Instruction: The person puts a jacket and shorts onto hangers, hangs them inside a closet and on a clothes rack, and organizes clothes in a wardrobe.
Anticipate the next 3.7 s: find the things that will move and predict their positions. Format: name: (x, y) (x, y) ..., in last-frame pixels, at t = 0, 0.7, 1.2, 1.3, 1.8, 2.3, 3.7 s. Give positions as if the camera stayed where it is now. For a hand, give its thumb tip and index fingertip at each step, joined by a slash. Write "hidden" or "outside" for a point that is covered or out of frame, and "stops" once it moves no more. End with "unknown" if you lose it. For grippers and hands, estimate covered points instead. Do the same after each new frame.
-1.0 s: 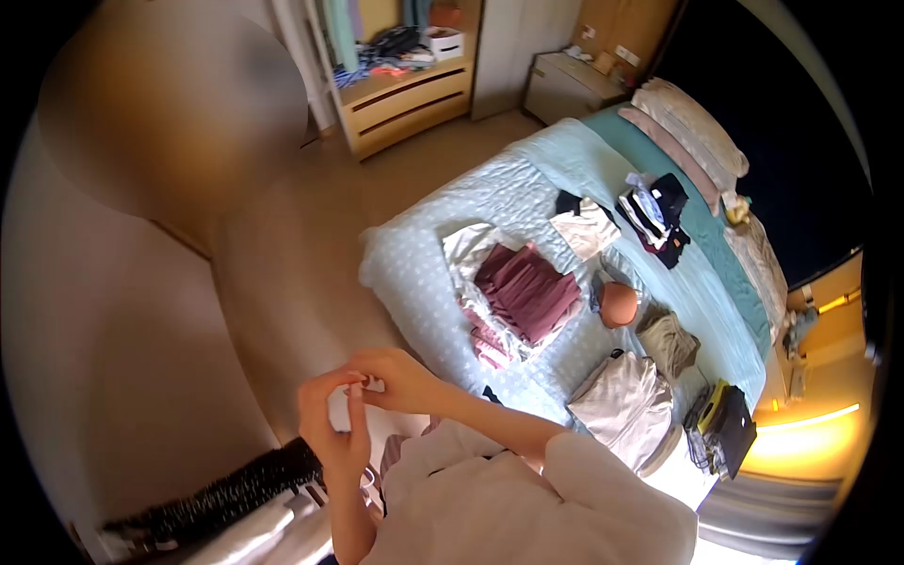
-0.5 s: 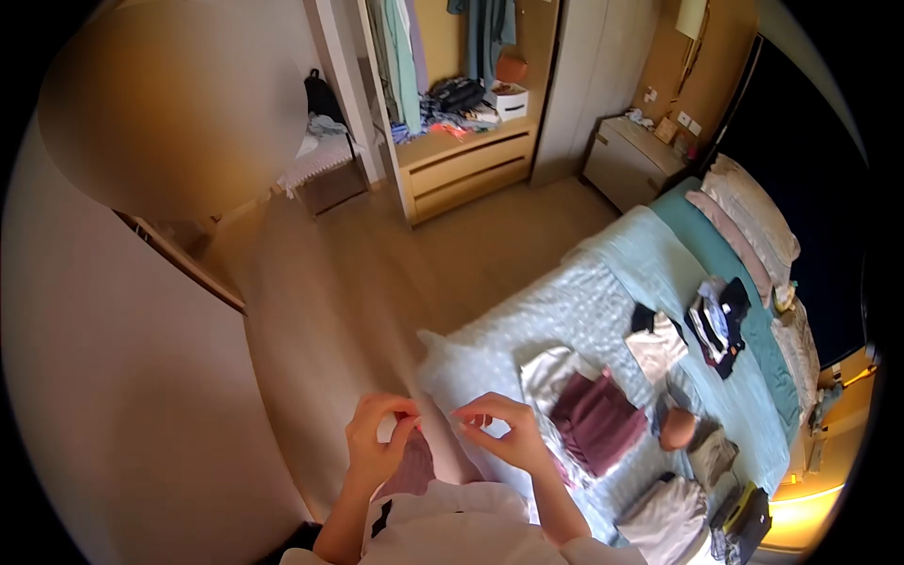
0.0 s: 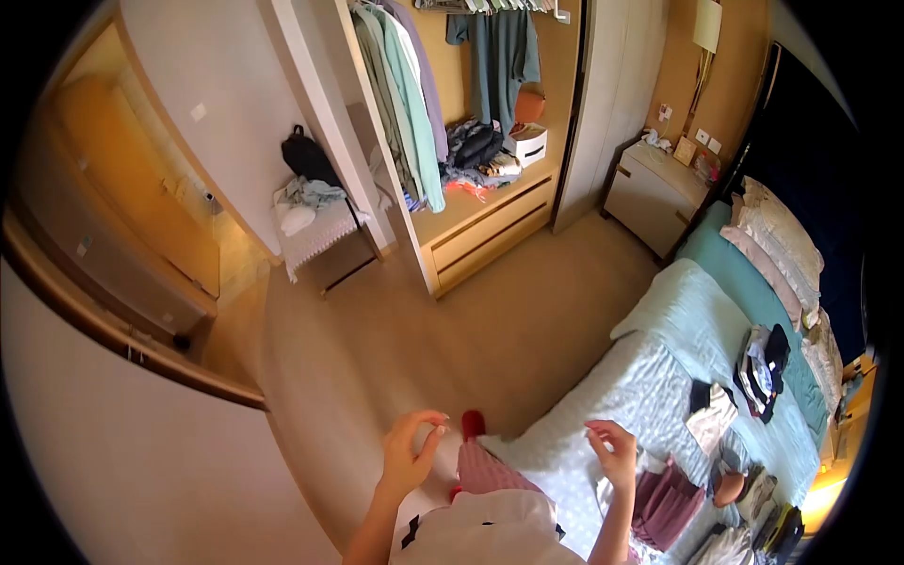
bunch of hanging tops with lilac hoodie: (418, 88) (418, 88) (335, 93) (322, 102) (332, 119) (363, 128) (372, 170)
left hand: (438, 426)/(439, 417) (461, 117)/(461, 106) (382, 83)/(383, 88) (366, 87)/(366, 92) (389, 98)/(378, 108) (394, 135)/(392, 150) (405, 210)/(403, 218)
right hand: (589, 430)/(588, 421) (496, 161)/(493, 154) (521, 128)/(519, 126) (524, 119)/(521, 118) (460, 122)/(451, 113) (407, 162)/(391, 150) (384, 152)/(382, 152)

